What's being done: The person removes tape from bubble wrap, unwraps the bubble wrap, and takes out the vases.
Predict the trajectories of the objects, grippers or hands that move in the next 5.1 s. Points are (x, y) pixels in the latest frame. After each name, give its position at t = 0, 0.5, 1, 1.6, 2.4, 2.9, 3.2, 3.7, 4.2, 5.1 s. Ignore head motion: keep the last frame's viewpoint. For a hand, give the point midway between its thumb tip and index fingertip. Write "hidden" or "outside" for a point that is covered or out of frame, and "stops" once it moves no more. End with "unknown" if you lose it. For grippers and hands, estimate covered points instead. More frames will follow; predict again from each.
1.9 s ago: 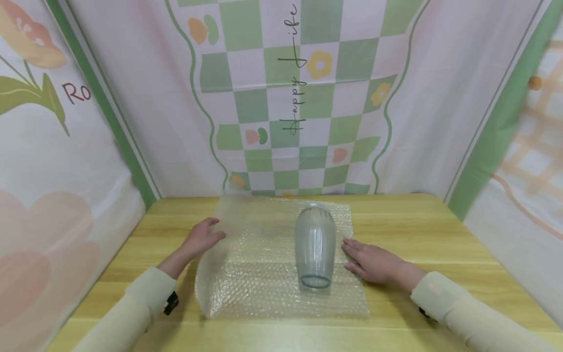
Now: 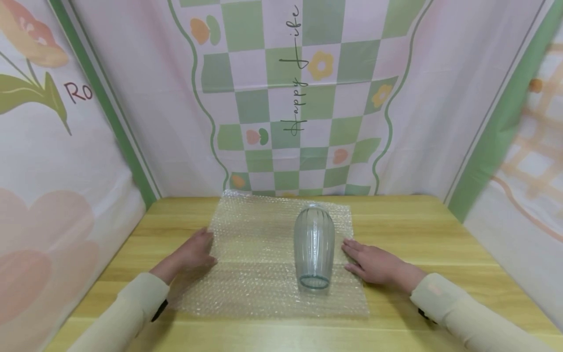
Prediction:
clear ribbed glass vase: (314, 245) (314, 245) (314, 245) (314, 245) (314, 245) (314, 245) (313, 246) (313, 247) (313, 247) (330, 216)
left hand: (226, 246) (237, 246) unknown

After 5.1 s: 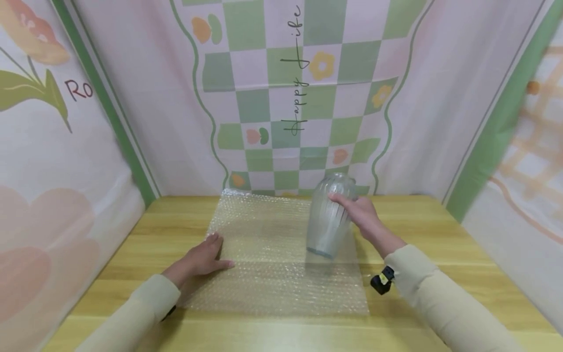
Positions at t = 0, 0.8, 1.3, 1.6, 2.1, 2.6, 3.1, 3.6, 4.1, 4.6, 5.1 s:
clear ribbed glass vase: (330, 215) (385, 190) (411, 189) (424, 193) (439, 200) (444, 204) stops
right hand: (348, 199) (408, 175) (429, 175) (439, 179) (454, 186) (458, 191) (457, 192) unknown

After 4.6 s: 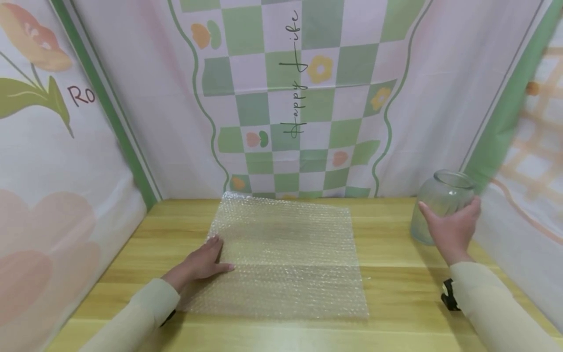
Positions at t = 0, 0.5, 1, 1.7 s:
right hand: (458, 197) (459, 196) (464, 188) (446, 178)

